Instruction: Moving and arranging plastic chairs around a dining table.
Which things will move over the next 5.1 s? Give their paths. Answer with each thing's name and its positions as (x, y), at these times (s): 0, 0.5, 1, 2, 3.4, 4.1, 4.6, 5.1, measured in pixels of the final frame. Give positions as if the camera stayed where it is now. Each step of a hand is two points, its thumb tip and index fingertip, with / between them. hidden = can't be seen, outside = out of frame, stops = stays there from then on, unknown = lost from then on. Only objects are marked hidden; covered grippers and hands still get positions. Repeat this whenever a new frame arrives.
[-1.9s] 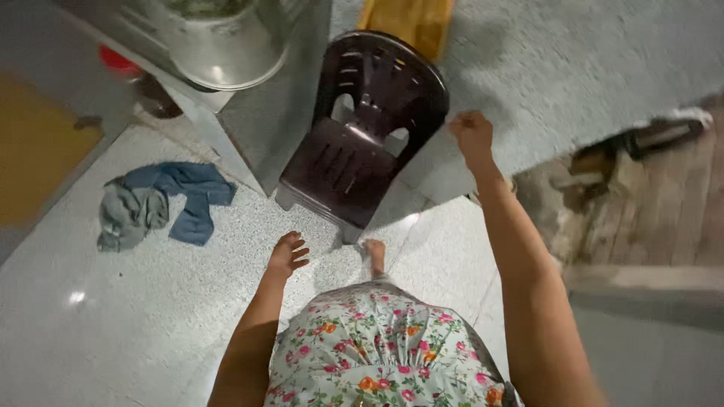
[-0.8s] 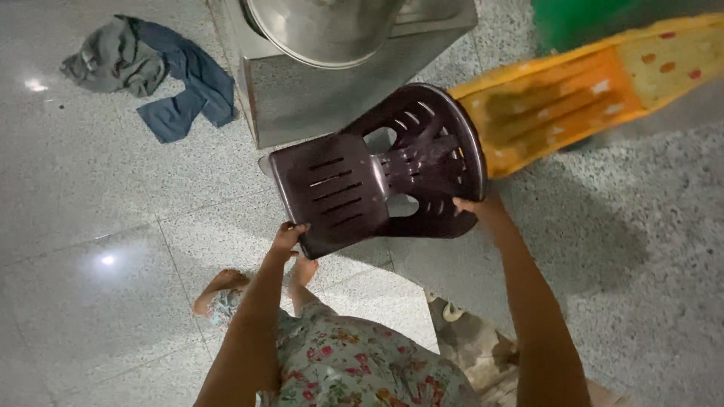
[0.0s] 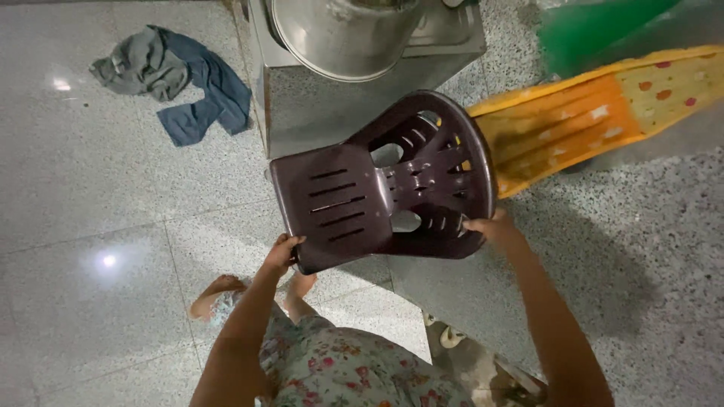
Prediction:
dark maroon plastic chair: (385, 190) (393, 242) (377, 336) outside outside outside outside outside
left hand: (304, 236)/(299, 234) (276, 301)/(280, 286) (238, 370)/(256, 341) outside outside outside outside outside
right hand: (466, 224)/(467, 217) (506, 309)/(502, 280) outside outside unknown

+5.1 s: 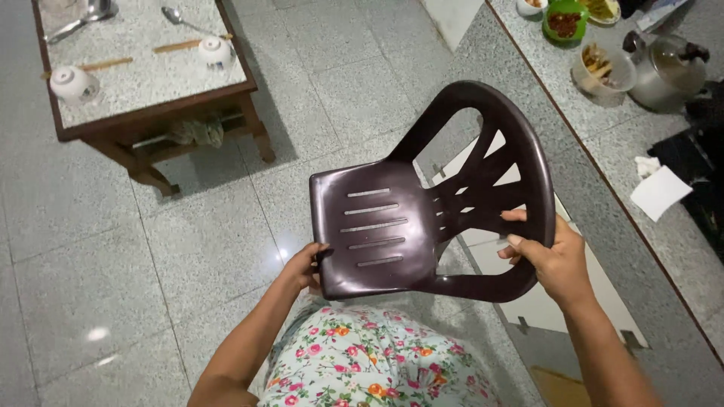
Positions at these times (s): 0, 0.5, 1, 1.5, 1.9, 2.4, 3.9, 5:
dark maroon plastic chair: (430, 209) (400, 127) (407, 81) (406, 31) (383, 28) (354, 26) outside outside
left hand: (327, 245)/(327, 247) (310, 184)/(313, 187) (325, 150)/(325, 158) (336, 113)/(335, 121) (327, 101)/(325, 108) (311, 87)/(310, 97) (305, 77)/(305, 91) (303, 88)/(305, 96)
right hand: (515, 239)/(512, 218) (472, 148)/(471, 131) (475, 88)/(473, 76) (467, 33)/(463, 22) (437, 30)/(435, 22) (402, 33)/(404, 32) outside outside

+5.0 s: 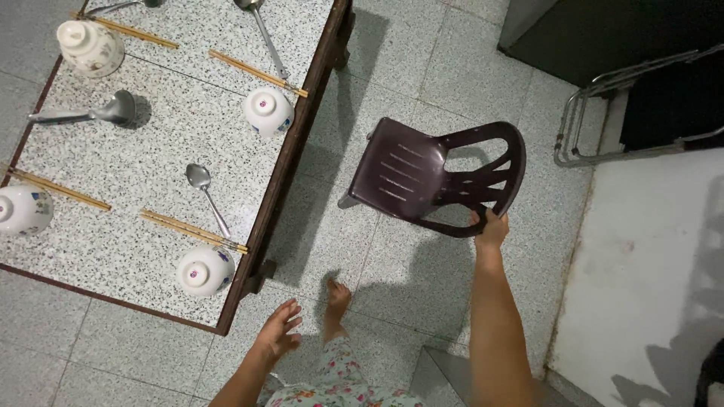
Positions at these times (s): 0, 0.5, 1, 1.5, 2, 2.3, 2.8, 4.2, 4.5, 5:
dark maroon plastic chair: (436, 179) (436, 182) (409, 170) stops
left hand: (291, 303)/(295, 298) (294, 301)/(297, 298) (285, 315)/(294, 311) (272, 327)/(281, 329) (244, 344)/(239, 354) (252, 360)/(251, 368) outside outside outside outside
right hand: (488, 208)/(493, 200) (483, 221)/(504, 222) (467, 289)/(464, 288) (415, 322)/(411, 324) (384, 371)/(381, 368) (367, 406)/(365, 402) outside unknown

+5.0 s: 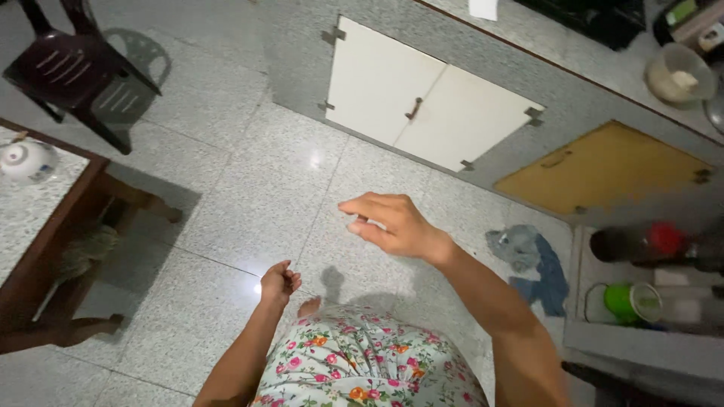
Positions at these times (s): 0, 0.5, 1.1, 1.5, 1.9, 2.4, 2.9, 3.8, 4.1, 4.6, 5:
dark maroon plastic chair: (645, 390) (645, 390) (645, 390) (645, 390) (645, 390) (645, 390) (645, 390) (645, 390) (645, 390) outside outside
left hand: (285, 263)/(290, 260) (334, 264)/(336, 269) (401, 271)/(401, 278) (428, 262)/(428, 266) (447, 266)/(447, 266) (533, 318)/(531, 320) (591, 362)/(594, 363) (617, 387)/(611, 392) (635, 398)/(628, 400) (656, 399)/(640, 389) outside/(639, 393)
right hand: (352, 228)/(342, 209) (428, 251)/(425, 239) (507, 292)/(506, 280) (536, 291)/(532, 278) (567, 305)/(562, 291) (680, 401)/(677, 388) outside outside outside outside outside

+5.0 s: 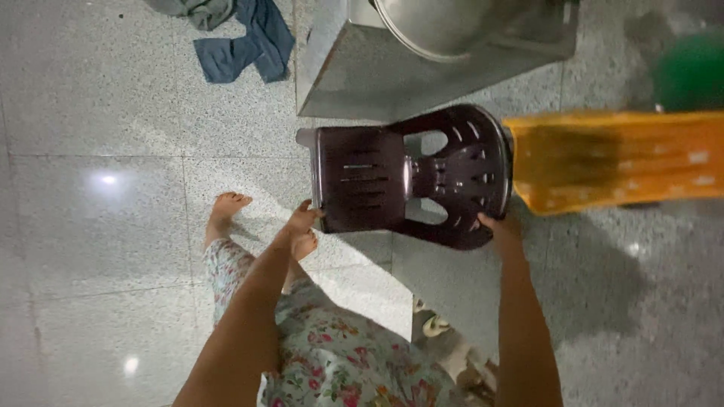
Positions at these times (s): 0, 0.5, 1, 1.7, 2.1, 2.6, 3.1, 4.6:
dark maroon plastic chair: (409, 177) (414, 188) (418, 192) (458, 202) (439, 231) (431, 248) (329, 195) outside
left hand: (325, 204)/(321, 192) (336, 216)/(326, 203) (341, 213)/(321, 202) (346, 231)/(347, 220) (300, 295)/(301, 278) (261, 343)/(270, 323) (159, 332)/(167, 312) outside
right hand: (479, 212)/(494, 210) (478, 228)/(500, 230) (484, 241)/(488, 238) (546, 282)/(553, 260) (538, 361)/(540, 326) outside outside/(316, 367) outside

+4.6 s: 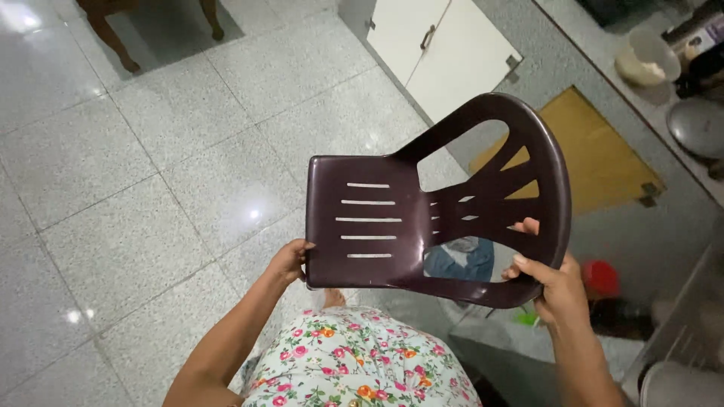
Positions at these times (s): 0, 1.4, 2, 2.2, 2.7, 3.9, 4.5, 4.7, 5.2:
dark maroon plastic chair: (430, 217) (382, 16) outside outside outside outside outside outside outside
left hand: (311, 243)/(303, 248) (290, 80)/(284, 86) (299, 31)/(303, 36) (296, 12)/(299, 16) outside outside outside outside outside
right hand: (519, 260)/(527, 224) (441, 5)/outside outside outside outside outside outside outside outside

